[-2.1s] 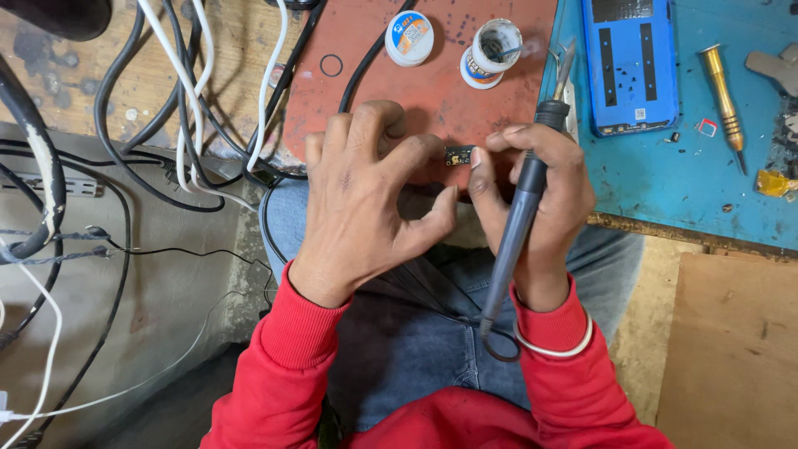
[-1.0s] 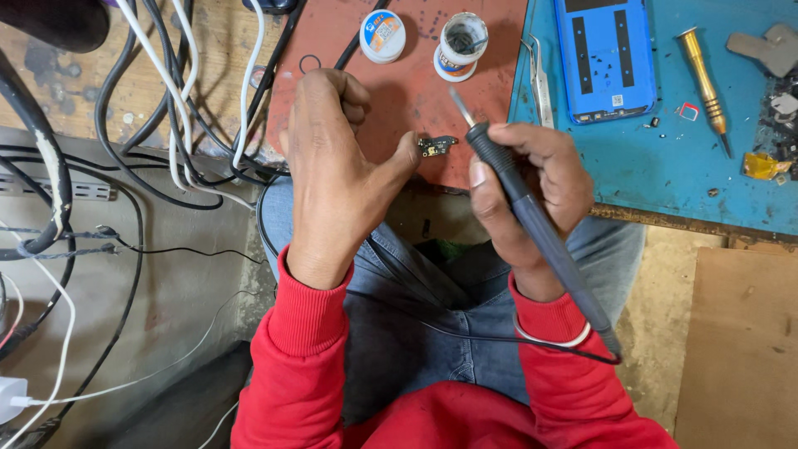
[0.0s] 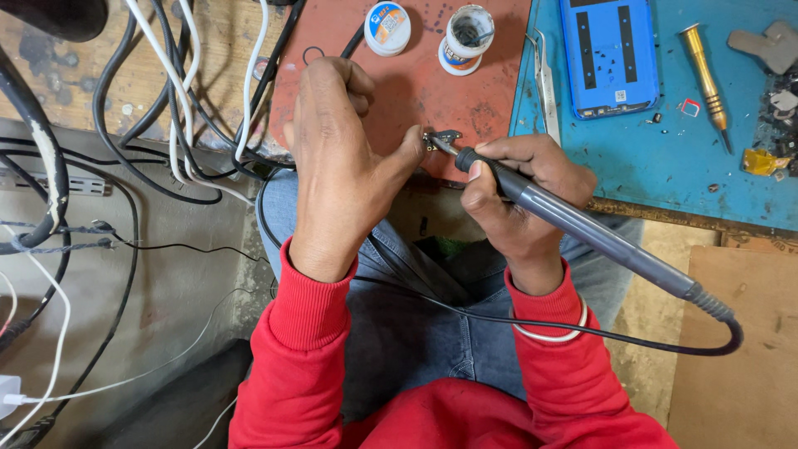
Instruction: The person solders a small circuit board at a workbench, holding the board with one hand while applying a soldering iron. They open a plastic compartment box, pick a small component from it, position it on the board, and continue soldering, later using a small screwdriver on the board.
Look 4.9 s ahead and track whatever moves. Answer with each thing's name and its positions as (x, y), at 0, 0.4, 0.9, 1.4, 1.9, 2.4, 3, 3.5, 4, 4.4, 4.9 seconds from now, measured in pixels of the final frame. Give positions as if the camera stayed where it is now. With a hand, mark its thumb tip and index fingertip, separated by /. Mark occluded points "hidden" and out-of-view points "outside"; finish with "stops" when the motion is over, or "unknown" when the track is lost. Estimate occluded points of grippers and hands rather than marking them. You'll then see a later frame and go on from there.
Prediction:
grey soldering iron: (576, 224) (578, 228) (568, 232) (559, 230) (500, 219) (557, 212) (602, 227) (601, 238) (576, 253) (541, 261) (548, 260)
small circuit board: (440, 140) (440, 139) (443, 142) (441, 141) (437, 139) (437, 130) (430, 145) (431, 151) stops
left hand: (418, 136)/(365, 90) (419, 135)/(365, 88) (415, 137)/(367, 92) (411, 133)/(369, 77) (394, 186)/(388, 109) (425, 181)/(432, 128) (432, 162)/(416, 97) (434, 161)/(415, 139) stops
right hand: (470, 167)/(489, 149) (484, 164)/(497, 153) (522, 165)/(537, 150) (515, 156)/(531, 138) (471, 154)/(493, 137) (525, 157)/(556, 125) (504, 177)/(527, 149) (488, 190)/(514, 164) (475, 192)/(500, 170) (470, 197)/(479, 178) (466, 202)/(487, 175)

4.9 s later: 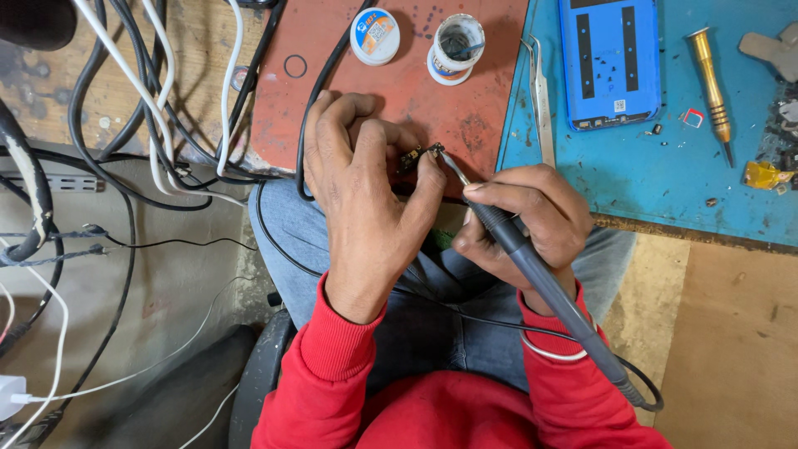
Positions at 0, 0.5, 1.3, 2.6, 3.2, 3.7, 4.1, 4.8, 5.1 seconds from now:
grey soldering iron: (539, 272) (553, 164) (549, 123) (509, 240) (585, 150) (670, 145) (700, 135) (546, 331) (562, 282)
gold precision screwdriver: (714, 95) (714, 95) (714, 95) (714, 95) (714, 95) (714, 95) (714, 77) (448, 325) (394, 250)
thin metal paste applicator: (474, 47) (474, 47) (489, 42) (456, 167) (502, 57) hidden hidden hidden hidden
left hand: (426, 162)/(405, 143) (443, 157)/(402, 116) (426, 169)/(411, 145) (431, 168)/(411, 148) (429, 169)/(413, 144) (420, 170)/(408, 133) (414, 176)/(382, 118) (479, 265)/(462, 242) (427, 215)/(404, 213)
right hand: (458, 210)/(479, 184) (520, 101)/(546, 106) (536, 45)/(558, 34) (474, 185)/(487, 214) (546, 79)/(583, 90) (678, 94)/(696, 97) (727, 107)/(756, 95) (466, 283)/(553, 297) (531, 271)/(569, 209)

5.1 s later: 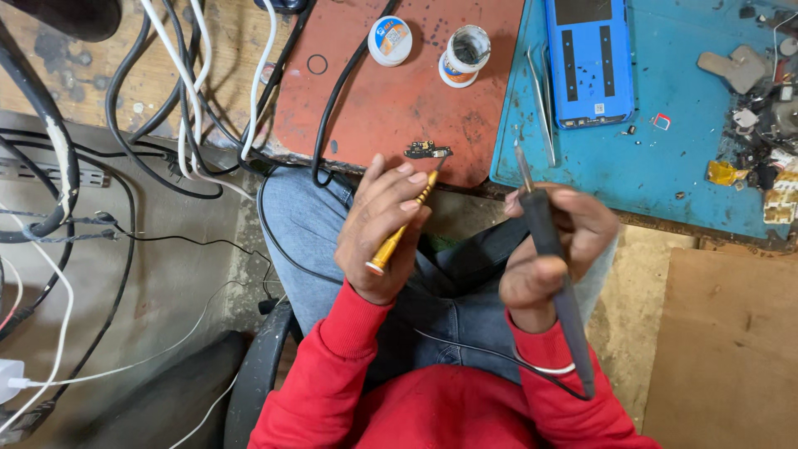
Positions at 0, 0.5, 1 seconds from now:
right hand: (524, 253)/(558, 200) (478, 203)/(503, 184) (482, 199)/(503, 183)

